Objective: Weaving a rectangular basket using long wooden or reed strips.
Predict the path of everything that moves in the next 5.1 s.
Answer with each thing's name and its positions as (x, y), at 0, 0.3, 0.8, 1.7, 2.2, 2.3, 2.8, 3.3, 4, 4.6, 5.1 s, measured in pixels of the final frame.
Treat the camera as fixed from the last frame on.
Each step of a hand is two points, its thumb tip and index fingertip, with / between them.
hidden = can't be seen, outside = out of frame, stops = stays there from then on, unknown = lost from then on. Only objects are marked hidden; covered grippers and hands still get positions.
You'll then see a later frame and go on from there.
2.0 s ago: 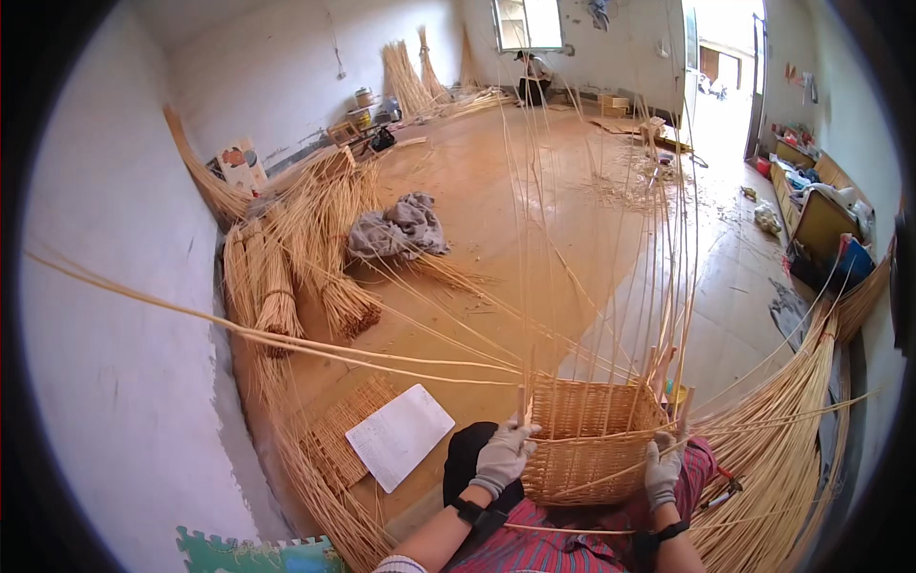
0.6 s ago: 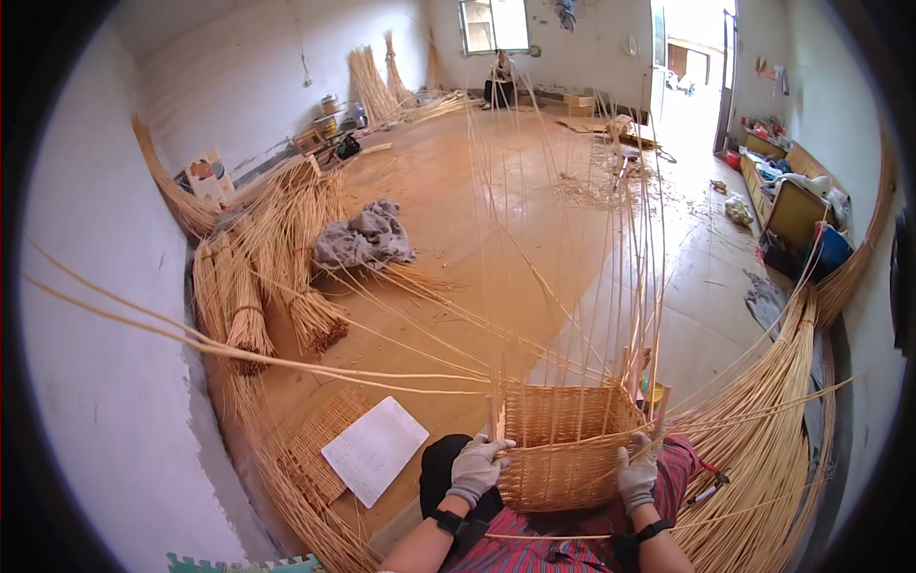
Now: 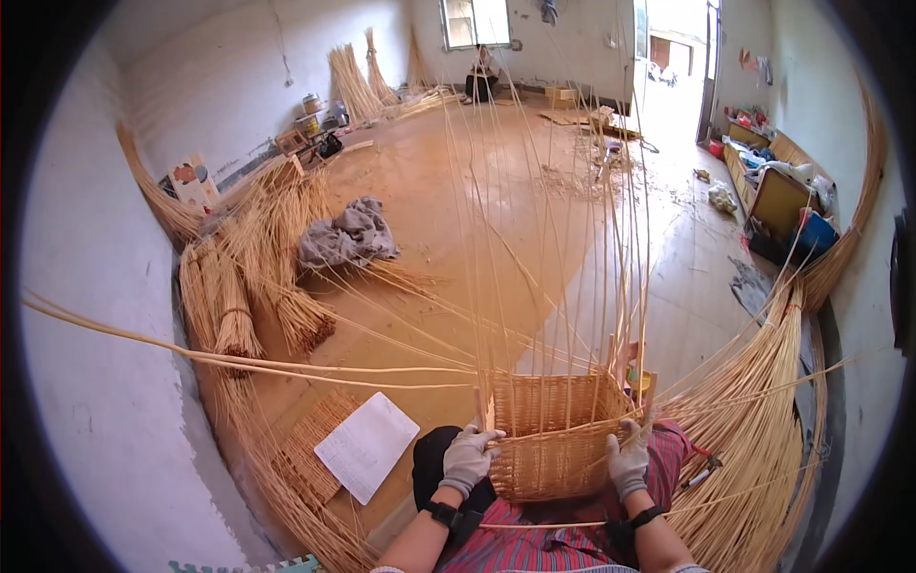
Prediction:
long reed strip: (687, 413) (687, 414) (689, 411) (678, 409) outside outside outside outside (641, 417) (530, 417) (511, 357)
left hand: (501, 451)/(501, 435) (501, 453)/(501, 437) (499, 451)/(498, 435) (484, 453)/(499, 446) (443, 436)/(445, 418) (457, 436)/(458, 419) (479, 466)/(477, 433) (467, 406)/(488, 418) (447, 401)/(482, 427) (499, 446)/(491, 433) (497, 441)/(488, 437)
right hand: (611, 439)/(628, 422) (611, 441)/(627, 425) (607, 443)/(622, 426) (587, 429)/(563, 438) (452, 542)/(442, 527) (441, 544)/(438, 531) (442, 534)/(447, 530) (479, 537)/(481, 532) (574, 431)/(578, 439) (537, 405)/(526, 386) (513, 328)/(535, 315)

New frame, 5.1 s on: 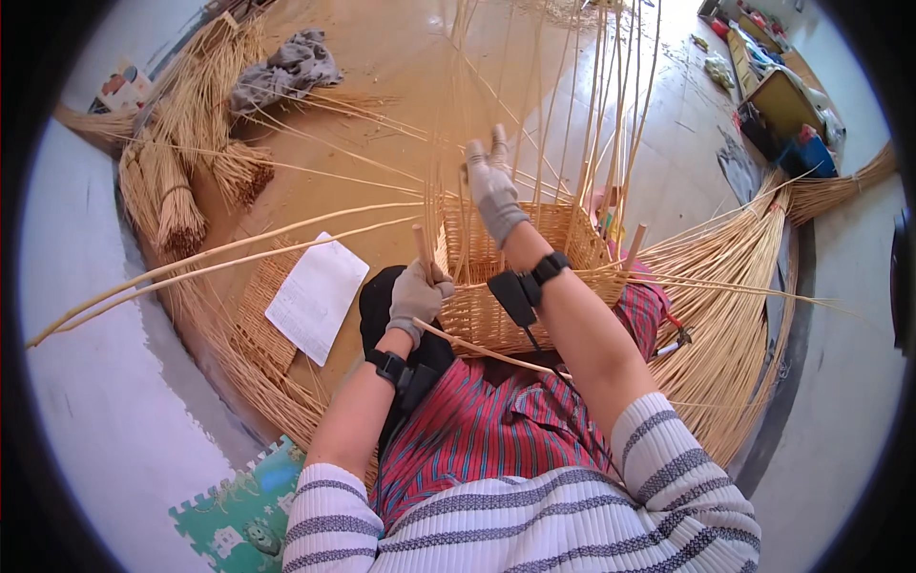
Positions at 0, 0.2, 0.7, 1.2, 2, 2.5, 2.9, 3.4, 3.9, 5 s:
rectangular wicker basket: (521, 275) (523, 280) (518, 278) (513, 278) (510, 280) (513, 279) (515, 273) (512, 276) (518, 269) (503, 246)
long reed strip: (465, 179) (447, 176) (630, 279) (651, 273) (666, 281) (683, 289) (696, 283) (707, 293) (709, 289) hidden
long reed strip: (547, 370) (547, 370) (547, 370) (547, 370) (547, 370) (547, 370) (547, 370) (547, 370) (547, 370) (604, 381)
left hand: (450, 284)/(440, 279) (447, 287)/(438, 281) (463, 282)/(436, 280) (446, 262)/(430, 274) (512, 272)/(507, 285) (507, 275)/(496, 278) (565, 262)/(557, 270) (580, 262)/(560, 268) (574, 270)/(556, 248) (544, 228)/(544, 191)
right hand: (468, 143)/(497, 130) (461, 178)/(459, 172) (584, 253)/(568, 252) (601, 266)/(597, 261) (573, 227)/(582, 214) (629, 282)/(623, 279) (642, 262)/(654, 256) (658, 252)/(669, 243) (649, 276)/(651, 276) (600, 391)/(588, 372)

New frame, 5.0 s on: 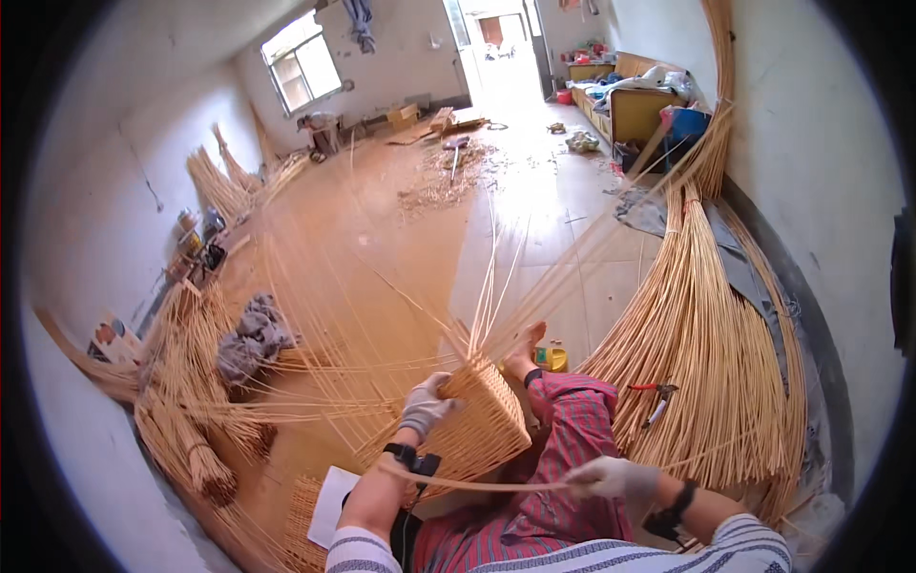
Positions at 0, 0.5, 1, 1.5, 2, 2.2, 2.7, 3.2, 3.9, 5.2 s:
rectangular wicker basket: (455, 427) (413, 472) (535, 430) (497, 381) (445, 430) (447, 440) (449, 449) (448, 448) (452, 447) (451, 457)
long reed strip: (537, 487) (522, 559) stops
left hand: (465, 402)/(453, 375) (444, 491)/(431, 455) (548, 496)/(552, 457) (445, 433)/(400, 403) (403, 463)/(373, 446) (407, 472)/(376, 455) (389, 434)/(368, 401) (399, 423)/(395, 417) (411, 426)/(397, 422) (410, 435)/(412, 441)
right hand: (568, 493)/(554, 484) (556, 327)/(548, 317) (651, 379)/(639, 371) (590, 366)/(592, 358) (512, 417)/(525, 414) (516, 427)/(530, 422) (432, 367)/(438, 361) (465, 396)/(468, 399) (457, 421)/(466, 425) (392, 389)/(382, 370)

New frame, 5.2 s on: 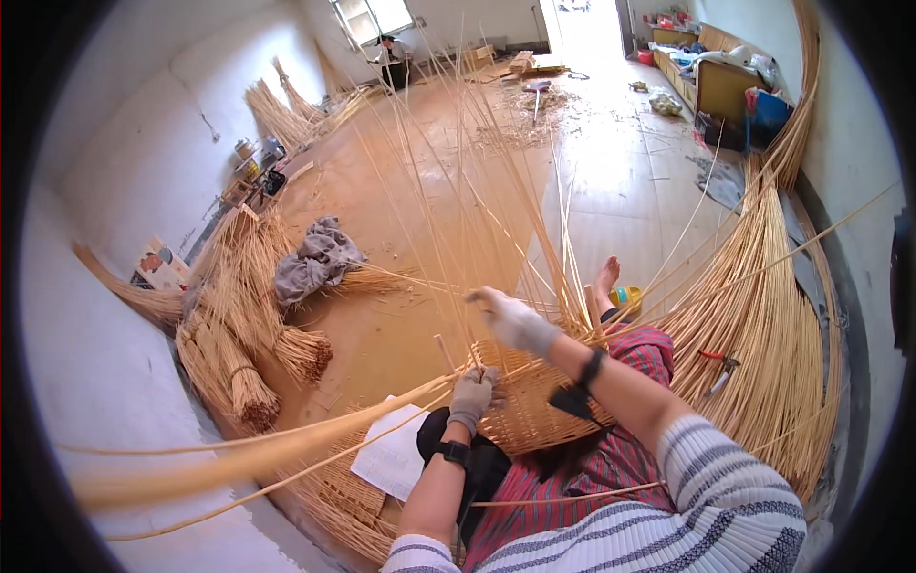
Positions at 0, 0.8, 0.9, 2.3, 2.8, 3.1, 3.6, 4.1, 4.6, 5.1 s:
rectangular wicker basket: (532, 395) (539, 386) (541, 386) (543, 382) (539, 376) (538, 376) (540, 374) (545, 369) stops
left hand: (494, 367)/(494, 375) (502, 354)/(486, 362) (503, 352)/(485, 361) (539, 313)/(513, 305) (582, 328)/(583, 340) (588, 337)/(582, 338) (485, 418)/(461, 406) (502, 401)/(464, 391) (494, 368)/(472, 362) (485, 360)/(482, 359)
right hand: (491, 315)/(483, 294) (579, 326)/(580, 319) (579, 326)/(580, 320) (628, 306)/(626, 302) (583, 261)/(590, 257) (618, 299)/(617, 290) (601, 299)/(596, 288) (596, 289)/(592, 278) (561, 321)/(556, 308) (428, 385)/(433, 372)

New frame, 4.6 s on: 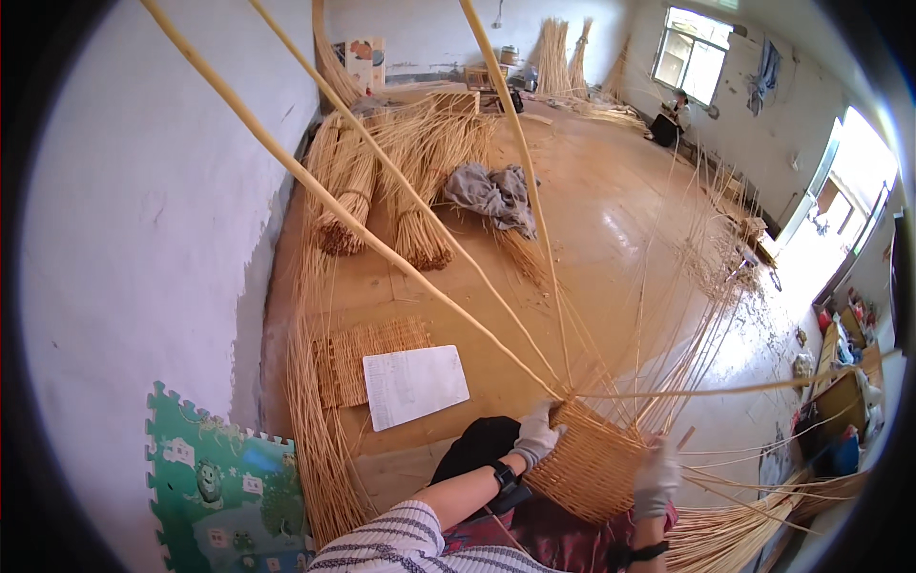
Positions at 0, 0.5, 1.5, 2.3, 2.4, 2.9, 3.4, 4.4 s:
left hand: (567, 424)/(558, 403) (568, 412)/(564, 408) (553, 425)/(571, 410) (573, 427)/(567, 404) (574, 423)/(569, 402) (572, 418)/(565, 407) (562, 410)/(554, 405) (621, 418)/(599, 398)
right hand: (646, 446)/(652, 435) (545, 397)/(559, 393) (563, 461)/(562, 457) (597, 462)/(598, 458) (610, 433)/(614, 426) (624, 387)/(646, 370) (630, 444)/(636, 443) (653, 444)/(656, 439)

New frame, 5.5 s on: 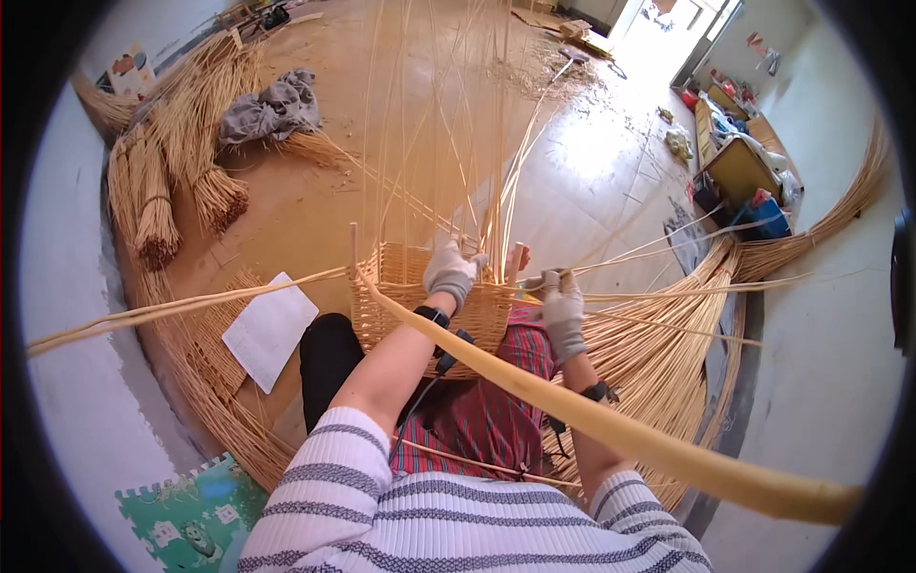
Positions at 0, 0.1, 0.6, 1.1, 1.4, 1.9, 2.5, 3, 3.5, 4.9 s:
rectangular wicker basket: (432, 311) (429, 309) (432, 304) (438, 295) (436, 289) (438, 294) (437, 294) (432, 291) (436, 293) (432, 309)
left hand: (484, 259)/(458, 241) (486, 266)/(461, 237) (483, 315)/(490, 282) (400, 326)/(394, 276) (394, 315)/(391, 273) (396, 324)/(392, 287) (393, 326)/(390, 288) (395, 325)/(389, 286) (399, 318)/(389, 287) (370, 293)/(360, 280)
right hand: (546, 274)/(540, 277) (539, 282)/(539, 285) (531, 268)/(539, 279) (524, 231)/(530, 240) (520, 229)/(526, 237) (519, 234)/(524, 241) (518, 233)/(522, 241) (519, 235)/(523, 242) (363, 269)/(376, 216) (397, 219)/(390, 219)

